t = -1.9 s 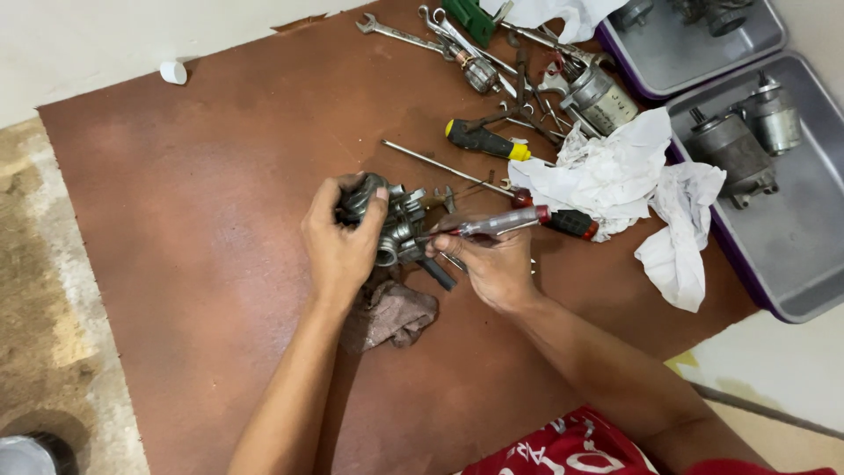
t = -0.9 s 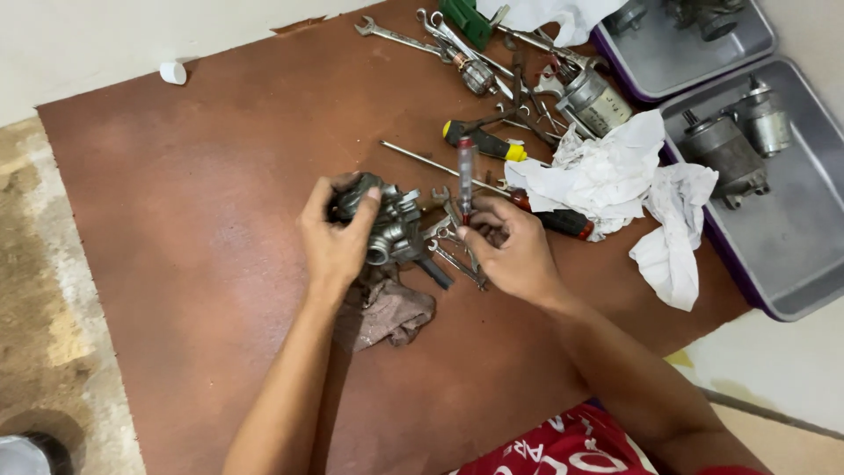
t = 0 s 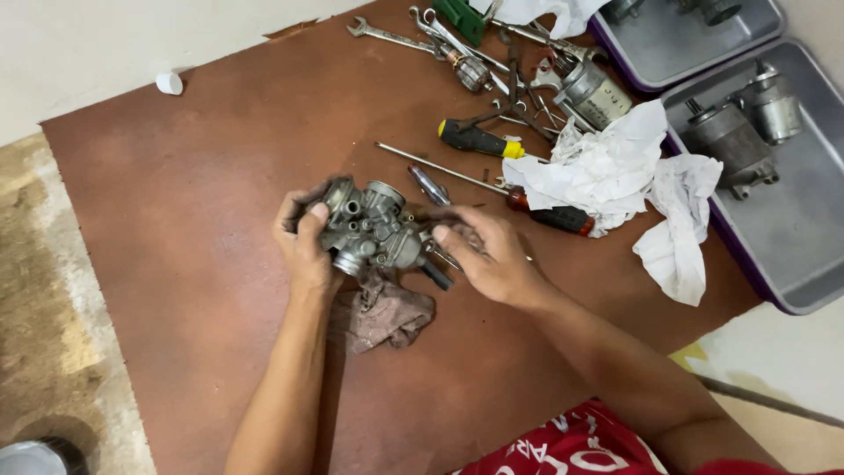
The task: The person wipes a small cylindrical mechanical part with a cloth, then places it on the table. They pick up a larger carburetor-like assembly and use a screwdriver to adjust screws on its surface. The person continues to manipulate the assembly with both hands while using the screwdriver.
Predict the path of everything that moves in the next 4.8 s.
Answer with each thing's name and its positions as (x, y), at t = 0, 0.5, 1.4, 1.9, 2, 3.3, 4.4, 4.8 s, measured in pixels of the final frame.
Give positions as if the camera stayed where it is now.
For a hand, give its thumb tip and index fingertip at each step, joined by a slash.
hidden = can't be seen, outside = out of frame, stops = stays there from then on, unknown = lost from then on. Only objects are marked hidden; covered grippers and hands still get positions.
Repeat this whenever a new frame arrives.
metal carburetor: (369, 231) (367, 241) (379, 234) (423, 151) (414, 152) (342, 167) stops
left hand: (323, 209)/(325, 198) (304, 215)/(317, 201) (225, 211)/(324, 149) (221, 188)/(290, 155) (232, 184)/(288, 163) (345, 194)/(297, 155) stops
right hand: (440, 230)/(437, 212) (421, 237)/(378, 220) (388, 300)/(395, 217) (433, 223)/(442, 148) (432, 209)/(430, 144) (369, 141)/(395, 182) (393, 241)/(372, 233) (390, 258)/(379, 250)

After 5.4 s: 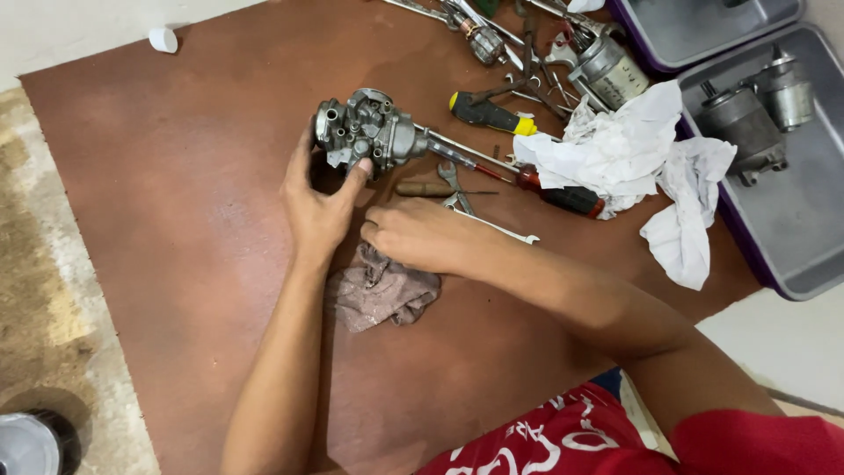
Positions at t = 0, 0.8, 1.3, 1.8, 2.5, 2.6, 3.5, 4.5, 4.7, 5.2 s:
metal carburetor: (365, 133) (360, 132) (360, 130) (361, 131) (364, 132) (364, 131) (364, 131) (365, 139) (361, 142) (336, 167)
left hand: (365, 163)/(313, 120) (362, 162)/(314, 120) (362, 162)/(318, 121) (362, 162)/(316, 118) (364, 164)/(314, 119) (364, 164)/(313, 118) (363, 165)/(314, 118) (349, 171)/(310, 124) (337, 172)/(310, 125) (296, 172)/(295, 128)
right hand: (385, 243)/(376, 235) (427, 244)/(429, 232) (492, 191)/(496, 182) (487, 187)/(484, 174) (476, 225)/(479, 211) (476, 225)/(478, 208) (461, 207)/(467, 189) (411, 167)/(416, 130) (406, 175)/(412, 138) (379, 223)/(387, 190)

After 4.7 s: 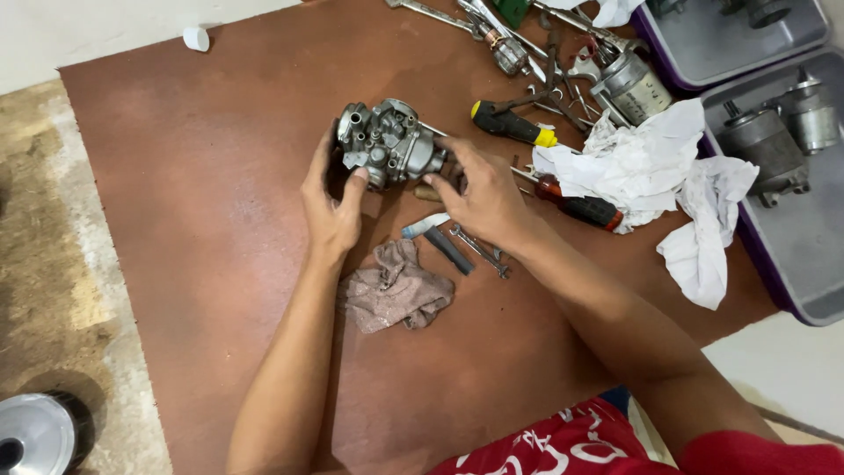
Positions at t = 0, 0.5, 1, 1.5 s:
metal carburetor: (386, 142) (360, 166) (361, 170) (372, 175)
left hand: (360, 171)/(336, 124) (321, 169)/(322, 126) (326, 167)/(327, 126) (339, 165)/(344, 126)
right hand: (429, 178)/(436, 142) (399, 223)/(409, 191) (402, 239)/(405, 203) (409, 246)/(407, 222)

